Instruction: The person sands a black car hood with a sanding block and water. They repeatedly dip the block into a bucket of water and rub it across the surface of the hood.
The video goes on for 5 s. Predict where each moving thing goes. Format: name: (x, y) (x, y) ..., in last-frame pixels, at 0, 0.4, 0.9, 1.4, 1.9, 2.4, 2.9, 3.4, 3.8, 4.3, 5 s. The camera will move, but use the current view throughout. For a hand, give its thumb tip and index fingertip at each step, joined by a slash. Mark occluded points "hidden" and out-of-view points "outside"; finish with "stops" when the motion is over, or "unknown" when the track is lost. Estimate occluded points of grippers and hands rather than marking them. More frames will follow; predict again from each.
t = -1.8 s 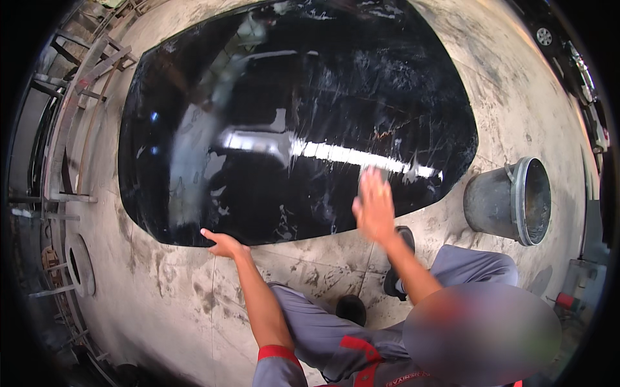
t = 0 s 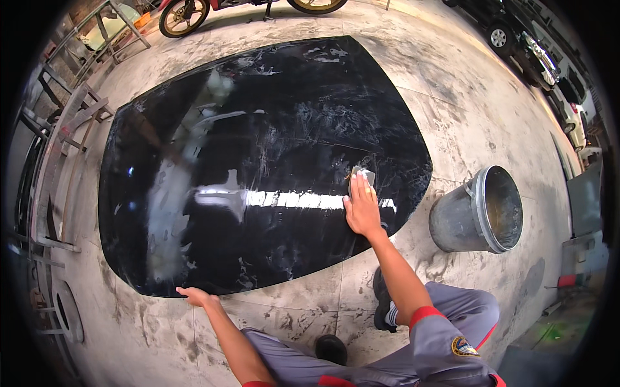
grey sanding block: (363, 180) (372, 187) (353, 238) (375, 220) (382, 224) (375, 231) (378, 231) (333, 241) (315, 230) (281, 186) (427, 190)
right hand: (344, 198)/(354, 175) (352, 207)/(362, 186) (341, 249)/(355, 225) (349, 241)/(364, 219) (355, 237)/(374, 220) (355, 241)/(372, 228) (354, 244)/(372, 226) (320, 258)/(328, 232) (307, 248)/(308, 220) (280, 218)/(278, 193) (433, 198)/(429, 179)

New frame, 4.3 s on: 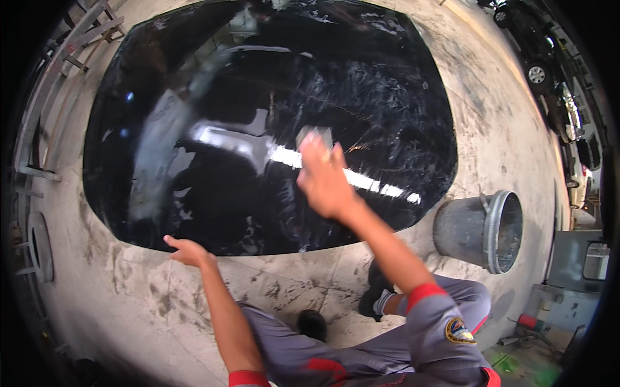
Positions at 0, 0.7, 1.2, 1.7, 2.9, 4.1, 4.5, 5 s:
grey sanding block: (315, 141) (458, 190) hidden hidden hidden (290, 103) (262, 144) (264, 132)
grey plastic bucket: (479, 230) (479, 230) (483, 224) (479, 246) (443, 267) stops
left hand: (165, 237)/(175, 251) (161, 237)/(172, 250) (154, 237)/(169, 247) (151, 243)/(168, 252) (107, 216)/(104, 232) (124, 233)/(133, 248) (123, 234)/(132, 242) (123, 233)/(133, 247)
right hand: (305, 178)/(309, 148) (460, 200)/(464, 180) (495, 249)/(490, 254) (473, 260)/(467, 266) (477, 255)/(472, 252) (269, 127)/(288, 93) (237, 172)/(262, 129) (238, 154)/(263, 111)

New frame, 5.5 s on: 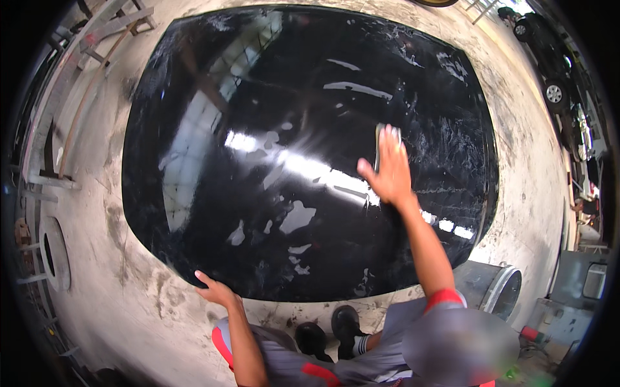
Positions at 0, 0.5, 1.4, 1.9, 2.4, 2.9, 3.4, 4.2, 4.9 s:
grey sanding block: (387, 142) (385, 115) (356, 120) (347, 158) (359, 186) (391, 168) (404, 131) (340, 181) (366, 196)
right hand: (353, 171)/(381, 135) (351, 137)/(379, 110) (319, 147)/(350, 113) (321, 189)/(348, 148) (334, 212)/(359, 169) (368, 195)/(393, 159) (372, 155)/(400, 125) (317, 222)/(335, 172) (340, 223)/(367, 181)

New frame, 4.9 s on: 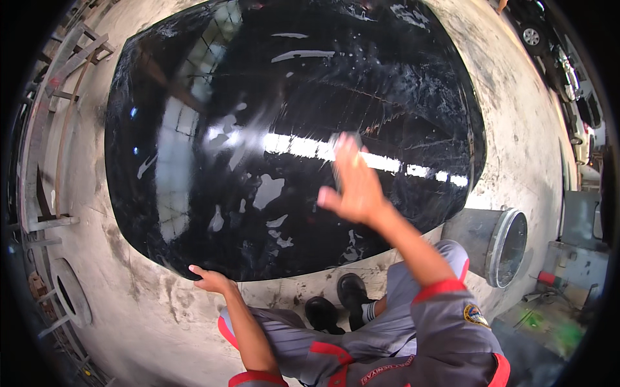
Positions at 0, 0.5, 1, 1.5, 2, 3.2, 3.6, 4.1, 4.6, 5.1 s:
grey sanding block: (346, 153) (305, 213) (279, 189) (317, 113) (295, 122) (292, 188) (298, 196) (340, 169) (338, 231) (361, 235)
left hand: (190, 263)/(200, 269) (188, 263)/(198, 270) (188, 263)/(198, 270) (191, 261)/(199, 270) (190, 260)/(200, 266) (197, 254)/(202, 261) (204, 250)/(208, 259) (207, 247)/(210, 256) (197, 252)/(203, 257) (194, 250)/(203, 256)
right hand: (323, 185)/(344, 138) (289, 247)/(296, 195) (275, 231)/(275, 179) (289, 168)/(306, 119) (267, 174)/(287, 126) (266, 228)/(286, 184) (279, 231)/(298, 188) (308, 199)/(335, 162) (306, 248)/(339, 214) (330, 250)/(367, 224)

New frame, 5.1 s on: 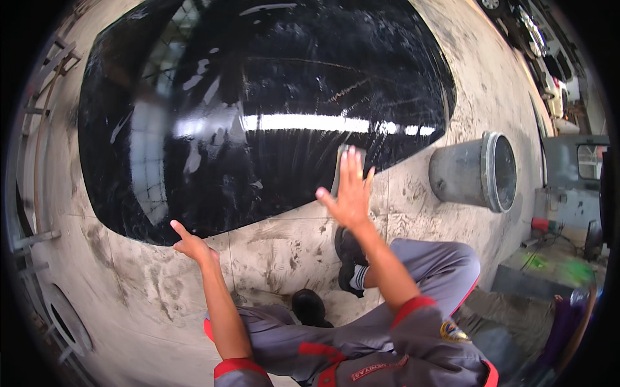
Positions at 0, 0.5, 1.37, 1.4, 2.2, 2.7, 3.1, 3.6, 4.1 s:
grey sanding block: (350, 164) (392, 124) (351, 112) (328, 147) (296, 137) (271, 179) (276, 187) (283, 142) (290, 109)
right hand: (321, 185)/(354, 152) (353, 139)/(386, 119) (306, 149)/(341, 112) (297, 168)/(330, 126) (274, 171)/(295, 121) (257, 219)/(263, 163) (260, 225)/(265, 173) (261, 187)/(273, 136) (261, 160)/(279, 111)

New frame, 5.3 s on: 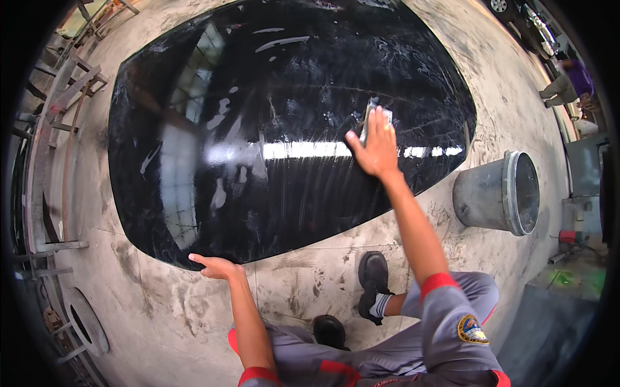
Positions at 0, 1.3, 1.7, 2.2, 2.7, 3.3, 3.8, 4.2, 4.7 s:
grey sanding block: (377, 120) (291, 74) (272, 67) (261, 99) (248, 119) (242, 68) (234, 115) (232, 114) (231, 87)
left hand: (188, 256)/(205, 265) (190, 268)/(205, 277) (195, 268)/(210, 275) (198, 274)/(213, 279) (197, 270)/(212, 276) (200, 265)/(213, 274) (200, 272)/(214, 279) (199, 271)/(213, 276) (203, 267)/(217, 275)
right hand: (340, 146)/(368, 116) (264, 110)/(285, 74) (238, 108)/(262, 71) (243, 137)/(260, 94) (236, 153)/(243, 105) (219, 106)/(234, 69) (220, 148)/(231, 105) (218, 146)/(228, 103) (223, 117)/(231, 78)

